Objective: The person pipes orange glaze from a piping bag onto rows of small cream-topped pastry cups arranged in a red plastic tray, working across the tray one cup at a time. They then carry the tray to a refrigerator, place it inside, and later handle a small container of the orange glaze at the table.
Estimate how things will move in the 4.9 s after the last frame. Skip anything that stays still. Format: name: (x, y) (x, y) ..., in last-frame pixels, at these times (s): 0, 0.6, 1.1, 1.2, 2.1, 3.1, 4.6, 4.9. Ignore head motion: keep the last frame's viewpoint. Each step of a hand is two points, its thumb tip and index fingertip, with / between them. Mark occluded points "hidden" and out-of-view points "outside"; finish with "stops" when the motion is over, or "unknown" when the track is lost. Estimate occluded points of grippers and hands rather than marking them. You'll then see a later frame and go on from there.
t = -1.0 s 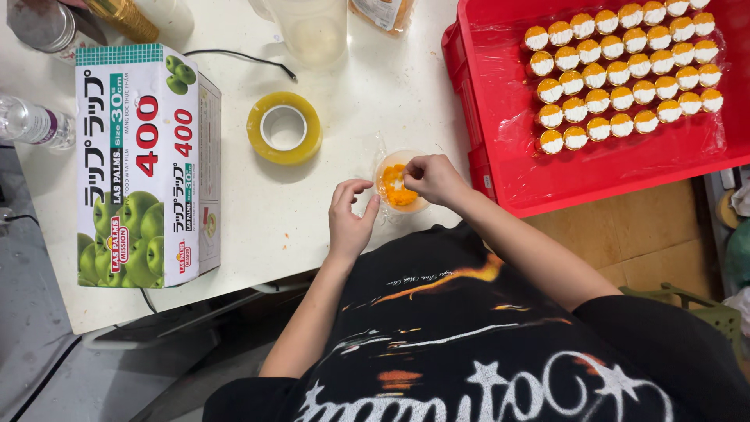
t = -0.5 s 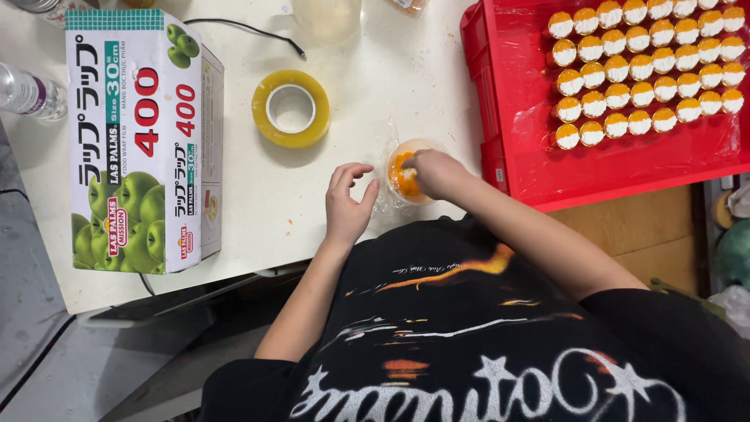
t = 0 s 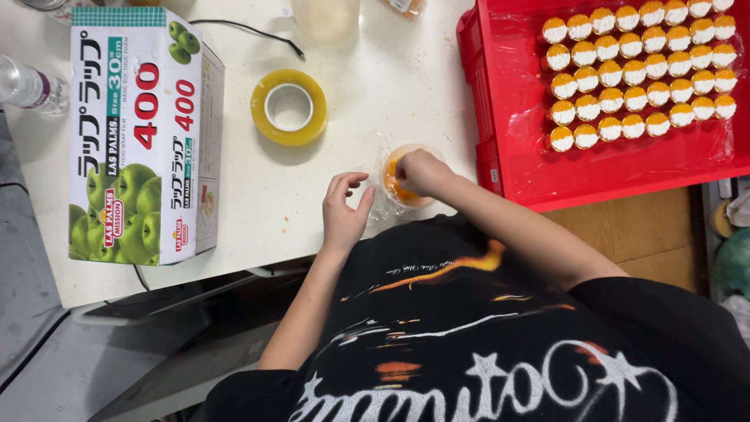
left hand: (373, 191)/(366, 178) (381, 195)/(376, 182) (395, 186)/(394, 175) (407, 186)/(405, 175) (473, 198)/(468, 188) (483, 193)/(479, 182) (374, 186)/(366, 181) (379, 185)/(369, 179)
right hand: (398, 180)/(396, 178) (395, 186)/(395, 183) (468, 170)/(466, 166) (518, 163)/(516, 161) (546, 144)/(546, 140) (570, 139)/(570, 140) (381, 188)/(387, 183) (381, 182)/(385, 179)

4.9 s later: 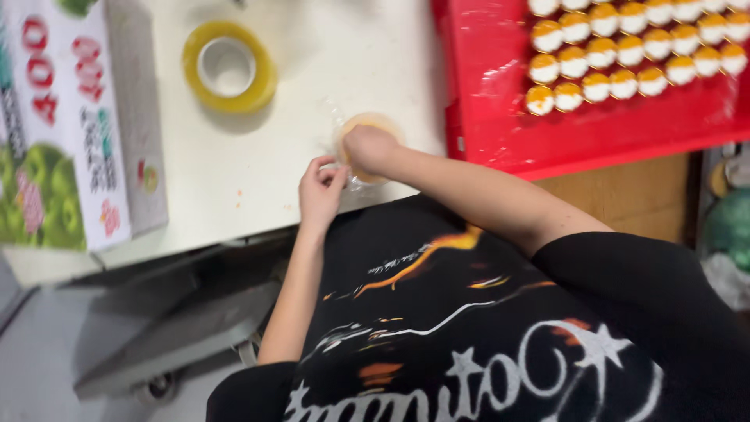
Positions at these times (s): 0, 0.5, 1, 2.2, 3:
small orange topping piece: hidden (544, 108) (565, 100) stops
left hand: (348, 162)/(339, 155) (303, 150)/(297, 142) (357, 150)/(352, 142) (428, 154)/(421, 146) (345, 171)/(337, 174)
right hand: (354, 157)/(359, 153) (538, 109)/(538, 109) (558, 101)/(559, 101) (590, 84)/(586, 82) (373, 163)/(366, 152)

